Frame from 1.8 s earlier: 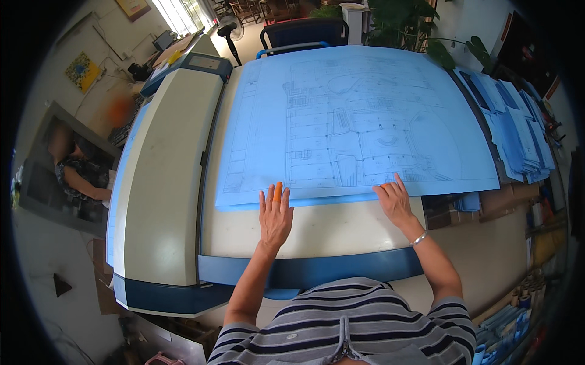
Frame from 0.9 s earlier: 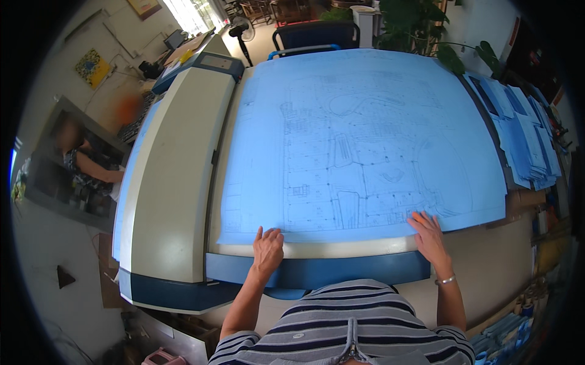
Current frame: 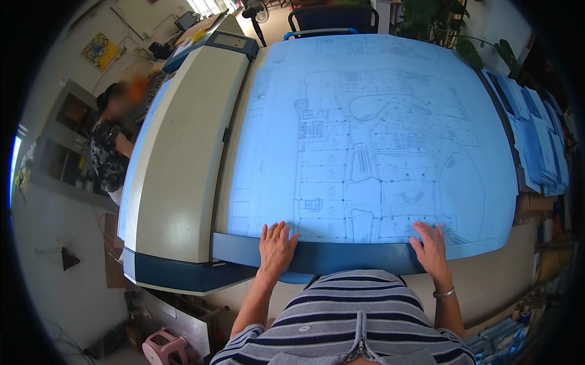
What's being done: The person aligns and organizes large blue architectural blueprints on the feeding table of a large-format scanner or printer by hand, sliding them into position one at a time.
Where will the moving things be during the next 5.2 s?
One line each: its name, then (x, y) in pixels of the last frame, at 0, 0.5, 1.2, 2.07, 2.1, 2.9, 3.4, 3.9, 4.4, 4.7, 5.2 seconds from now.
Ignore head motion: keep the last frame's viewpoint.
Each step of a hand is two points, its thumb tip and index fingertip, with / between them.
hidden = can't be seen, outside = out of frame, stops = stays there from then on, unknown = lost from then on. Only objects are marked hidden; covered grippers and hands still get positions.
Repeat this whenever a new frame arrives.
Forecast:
large blue blueprint sheet: (373, 139) (364, 144) (358, 143) (381, 136) (381, 136) (417, 138) (442, 139) (470, 143) (466, 131) (460, 132) (424, 128)
large blue blueprint sheet: hidden hidden hidden (507, 137) (507, 137) (507, 137) (507, 137) (507, 137) (507, 137) (507, 137) (487, 121)
left hand: (295, 235)/(287, 229) (298, 241)/(287, 233) (292, 241)/(282, 234) (285, 226)/(275, 230) (286, 227)/(275, 231) (372, 229)/(364, 225) (373, 226)/(362, 224) (452, 235)/(450, 223) (454, 234)/(446, 224) (457, 234)/(452, 222) (433, 226)/(420, 215)
right hand: (411, 240)/(415, 230) (407, 248)/(412, 237) (400, 250)/(407, 240) (398, 251)/(401, 236) (398, 251)/(400, 236) (445, 242)/(446, 229) (474, 234)/(476, 221) (493, 230)/(496, 217) (507, 224)/(513, 210) (501, 212)/(506, 198) (491, 191)/(493, 179)

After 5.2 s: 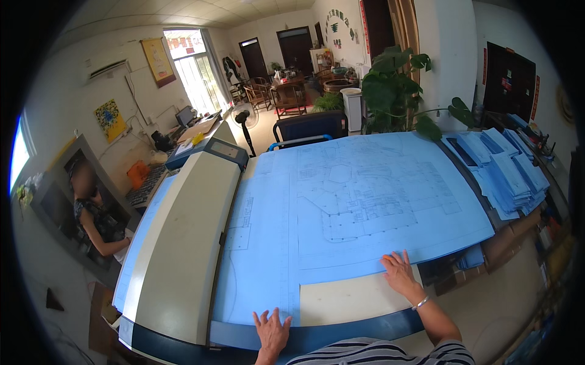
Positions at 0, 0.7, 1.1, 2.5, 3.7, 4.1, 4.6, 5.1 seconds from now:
large blue blueprint sheet: (256, 239) (238, 242) (229, 257) hidden hidden hidden hidden hidden
large blue blueprint sheet: (377, 201) (363, 203) (356, 202) (356, 208) (352, 213) (343, 232) (346, 234) (345, 238)
left hand: (291, 319)/(276, 310) (273, 317)/(258, 312) (295, 312)/(282, 303) (292, 284)/(289, 271) (278, 287)/(283, 283) (271, 322)/(276, 316) (281, 317)/(276, 312) (283, 320)/(274, 318)
right hand: (385, 275)/(383, 261) (385, 270)/(383, 267) (387, 267)/(384, 264) (371, 275)/(366, 263) (412, 260)/(405, 254) (414, 301)/(405, 291) (388, 314)/(392, 304) (389, 317)/(394, 305)

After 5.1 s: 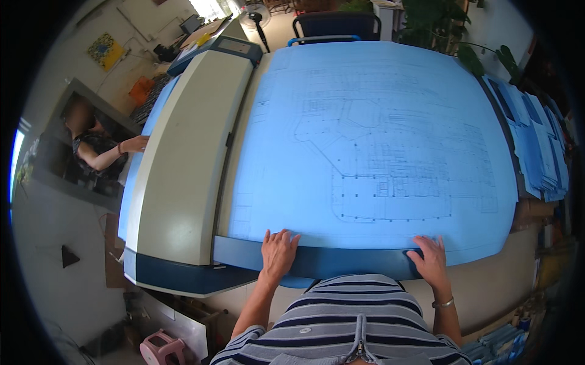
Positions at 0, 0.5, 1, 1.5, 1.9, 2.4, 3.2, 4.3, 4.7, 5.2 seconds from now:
large blue blueprint sheet: (377, 151) (373, 150) (375, 149) (395, 143) (432, 143) (446, 141) (486, 149) (466, 151) (481, 150) (460, 163)
large blue blueprint sheet: hidden hidden hidden (519, 147) (519, 147) (519, 147) (519, 147) (519, 133) (510, 129) (505, 127)
left hand: (298, 238)/(288, 235) (297, 237)/(288, 233) (288, 233)/(282, 234) (294, 231)/(283, 237) (399, 244)/(394, 232) (405, 241)/(398, 230) (465, 239)/(463, 225) (455, 243)/(443, 240) (481, 237)/(473, 228) (465, 238)/(451, 237)
right hand: (410, 252)/(416, 239) (411, 252)/(417, 241) (408, 254)/(413, 241) (416, 261)/(415, 246) (452, 257)/(452, 242) (470, 250)/(471, 236) (502, 236)/(505, 223) (525, 197)/(526, 185) stops

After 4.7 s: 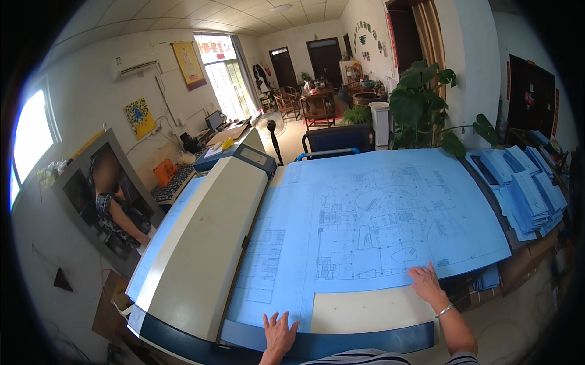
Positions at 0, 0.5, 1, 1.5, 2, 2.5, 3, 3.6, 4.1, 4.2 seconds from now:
large blue blueprint sheet: (270, 251) (257, 261) (252, 260) hidden hidden hidden hidden hidden hidden hidden
large blue blueprint sheet: (388, 217) (377, 218) (376, 223) (370, 219) (361, 242) (358, 246) stops
left hand: (295, 322)/(283, 313) (275, 319)/(259, 314) (302, 309)/(292, 295) (300, 287)/(301, 283) (281, 316)/(285, 310) (283, 314)/(280, 313) (288, 316)/(280, 316) (285, 316)/(279, 316) (281, 314)/(275, 315) (281, 314)/(275, 315)
right hand: (411, 285)/(409, 274) (414, 283)/(410, 276) (414, 274)/(409, 273) (414, 279)/(409, 278) (399, 313)/(401, 309) (394, 320)/(399, 315) stops

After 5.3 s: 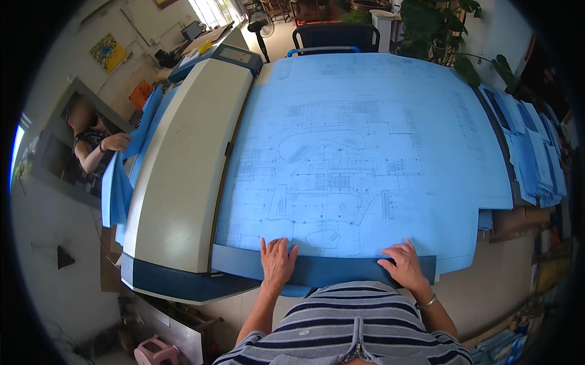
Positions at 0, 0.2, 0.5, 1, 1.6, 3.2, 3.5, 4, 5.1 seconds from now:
large blue blueprint sheet: (315, 160) (327, 159) (342, 157) (394, 161) (404, 161) (399, 154) (392, 156) (375, 208) hidden
large blue blueprint sheet: (484, 151) (484, 151) (484, 151) (484, 151) (484, 151) (469, 132) (468, 131) (464, 130) (467, 148)
left hand: (294, 248)/(285, 239) (292, 245)/(279, 237) (290, 242)/(276, 237) (390, 255)/(384, 241) (385, 250)/(374, 242) (419, 243)/(406, 235) (420, 239)/(407, 231) (439, 229)/(435, 215) (419, 239)/(412, 231)
right hand: (379, 263)/(384, 253) (390, 266)/(393, 256) (409, 262)/(413, 251) (447, 253)/(450, 242) (479, 242)/(482, 233) (489, 203)/(489, 195) (491, 200)/(491, 197) (494, 203)/(493, 201) (504, 238)/(504, 231)

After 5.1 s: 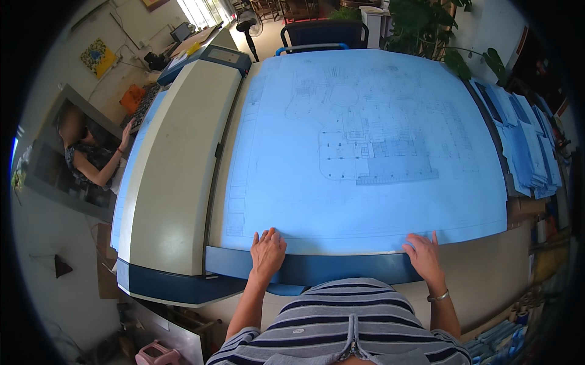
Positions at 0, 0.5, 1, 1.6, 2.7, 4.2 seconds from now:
large blue blueprint sheet: (361, 148) (356, 136) (353, 131) (352, 129) (354, 126) (429, 128)
left hand: (280, 240)/(276, 232) (284, 236)/(275, 229) (285, 230)/(273, 222) (284, 227)/(269, 220) (278, 222)/(268, 221) (389, 222)/(378, 213)
right hand: (405, 248)/(408, 239) (401, 243)/(405, 232) (403, 235)/(409, 225) (402, 234)/(408, 224) (400, 233)/(407, 221) (458, 234)/(456, 221)

